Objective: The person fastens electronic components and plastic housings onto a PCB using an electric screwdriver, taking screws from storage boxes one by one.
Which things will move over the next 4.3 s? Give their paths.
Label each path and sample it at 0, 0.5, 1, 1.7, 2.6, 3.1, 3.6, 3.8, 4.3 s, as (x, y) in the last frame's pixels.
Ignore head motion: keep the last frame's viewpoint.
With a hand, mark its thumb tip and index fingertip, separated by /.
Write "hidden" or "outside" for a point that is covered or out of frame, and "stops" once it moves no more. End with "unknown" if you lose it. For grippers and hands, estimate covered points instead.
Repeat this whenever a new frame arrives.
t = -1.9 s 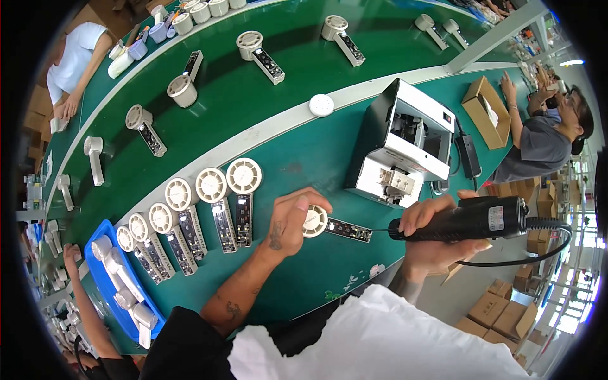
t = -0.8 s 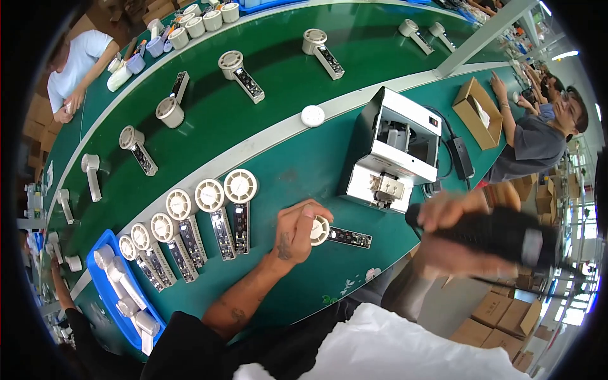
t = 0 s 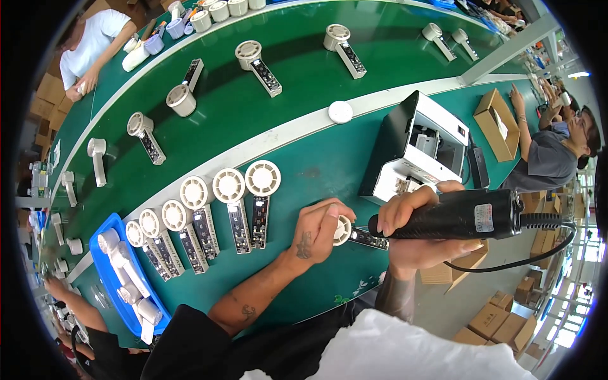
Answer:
black electric screwdriver: (447, 216) (442, 222) (449, 250) (455, 245) (425, 261) (452, 274) (469, 274) (473, 273) (468, 281)
white handheld fan with exposed circuit board: (354, 235) (351, 235) (349, 234) (355, 235) (346, 233) (345, 254) (171, 104) (157, 101) (162, 118)
white handheld fan with exposed circuit board: (145, 137) (145, 137) (145, 137) (145, 137) (145, 137) (145, 137) (145, 137) (145, 137) (137, 158)
left hand: (334, 206)/(348, 218) (334, 207)/(348, 219) (330, 211)/(346, 221) (336, 209)/(351, 219) (334, 209)/(349, 219) (324, 280)/(337, 238) (191, 113)/(166, 112) (188, 103)/(172, 106) (127, 134)/(122, 123)
right hand: (483, 250)/(443, 173) (476, 266)/(432, 186) (471, 302)/(441, 220) (487, 282)/(457, 195) (434, 302)/(419, 230) (462, 295)/(446, 250) (489, 288)/(476, 254) (477, 290)/(467, 251) (474, 299)/(459, 260)

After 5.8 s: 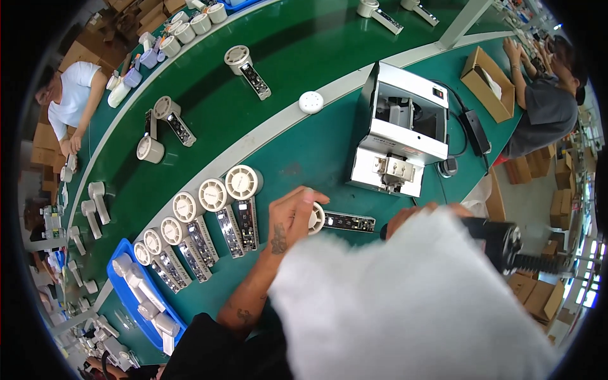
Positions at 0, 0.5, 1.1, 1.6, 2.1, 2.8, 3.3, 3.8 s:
black electric screwdriver: (475, 242) (482, 245) (431, 218) (397, 222) (398, 226) (402, 235) (402, 234) (353, 262)
white handheld fan with exposed circuit board: (333, 220) (328, 220) (323, 223) (325, 223) (326, 225) (327, 229) (320, 235) (322, 236)
left hand: (307, 193)/(320, 200) (290, 199)/(315, 195) (282, 200)/(312, 205) (283, 200)/(314, 204) (284, 201)/(316, 206) (287, 204)/(317, 199) (288, 207)/(318, 197) (294, 212)/(317, 198)
right hand: (465, 269)/(437, 208) (509, 272)/(470, 198) (486, 226)/(421, 201) (478, 222)/(429, 191) (469, 218)/(417, 158) (502, 256)/(402, 196) (454, 257)/(369, 213) (497, 269)/(416, 158)

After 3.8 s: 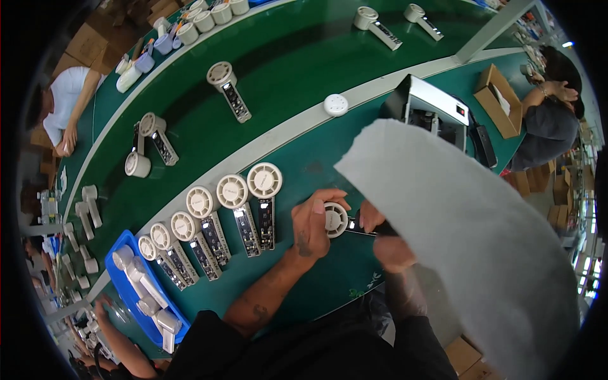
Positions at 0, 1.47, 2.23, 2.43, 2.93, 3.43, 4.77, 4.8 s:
black electric screwdriver: (388, 228) (385, 246) (459, 245) (468, 241) (486, 233) (498, 182) (473, 253) (488, 248)
white handheld fan with exposed circuit board: (348, 222) (339, 229) (232, 229) (137, 139) (153, 119) stops
white handheld fan with exposed circuit board: (158, 137) (158, 137) (158, 137) (147, 147) (134, 161) hidden (356, 222) (360, 218)
left hand: (320, 202)/(338, 193) (317, 207)/(337, 199) (248, 260)/(226, 207) (169, 133)/(151, 127) (130, 149)/(122, 135) (354, 195)/(334, 181) (347, 204)/(351, 205) (346, 204)/(352, 204)
right hand: (502, 211)/(430, 147) (456, 265)/(376, 232) (499, 254)/(478, 225) (489, 253)/(467, 216) (489, 252)/(467, 216) (518, 218)/(469, 130) (483, 275)/(456, 228) (492, 273)/(464, 221)

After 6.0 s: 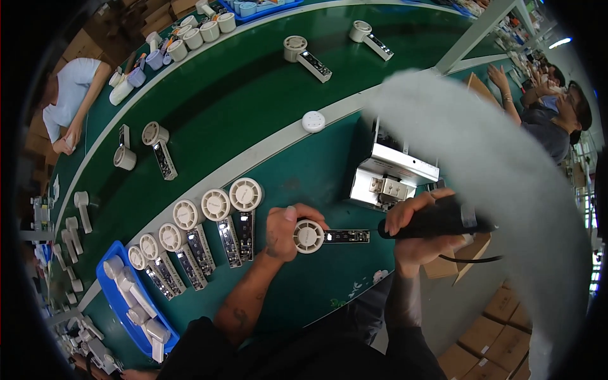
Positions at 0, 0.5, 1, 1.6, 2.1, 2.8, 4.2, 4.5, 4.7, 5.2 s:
black electric screwdriver: (437, 218) (417, 214) (428, 222) (423, 223) (413, 231) (449, 225) hidden (510, 294) (511, 288) (481, 277)
white handheld fan with exposed circuit board: (328, 237) (343, 238) (337, 240) (338, 241) (336, 241) (359, 242) (461, 204) stops
white handheld fan with exposed circuit board: (160, 148) (160, 148) (160, 148) (160, 148) (160, 148) (160, 148) (160, 148) (160, 154) (266, 203) (345, 240)
left hand: (290, 206)/(320, 221) (311, 213)/(337, 219) (312, 210)/(339, 218) (314, 212)/(342, 217) (311, 214)/(340, 218) (291, 206)/(323, 220) (130, 137)/(117, 127) (158, 130)/(154, 128) (249, 163)/(230, 156) (348, 223)/(321, 228)
right hand: (464, 248)/(429, 190) (502, 251)/(453, 171) (472, 256)/(419, 186) (470, 256)/(406, 183) (459, 257)/(402, 190) (482, 229)/(468, 196) (520, 296)/(519, 269) (516, 301)/(515, 271) (516, 296)/(516, 265) (507, 304)/(497, 240)

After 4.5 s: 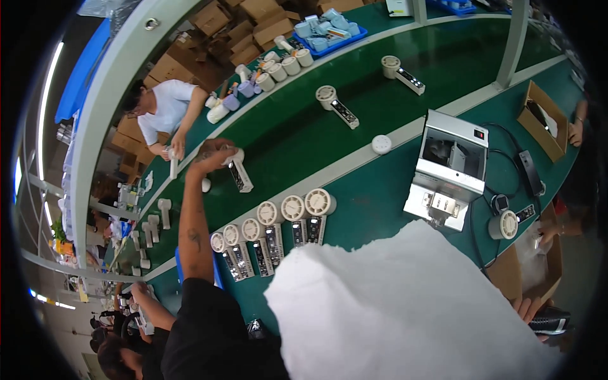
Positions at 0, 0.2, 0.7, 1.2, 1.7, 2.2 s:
black electric screwdriver: (543, 320) (543, 312) (503, 293) (532, 272) (502, 278) hidden
white handheld fan with exposed circuit board: (236, 168) (302, 202) (390, 248) (394, 252) stops
left hand: (236, 150)/(233, 147) (305, 177)/(293, 172) (391, 232)/(367, 235) (399, 235)/(379, 230) (391, 236)/(369, 236) (390, 236)/(370, 237)
right hand: (547, 329)/(553, 294) (547, 323)/(553, 285) (525, 327)/(524, 252) (511, 312)/(504, 233) (501, 319)/(496, 242) (487, 326)/(460, 252)

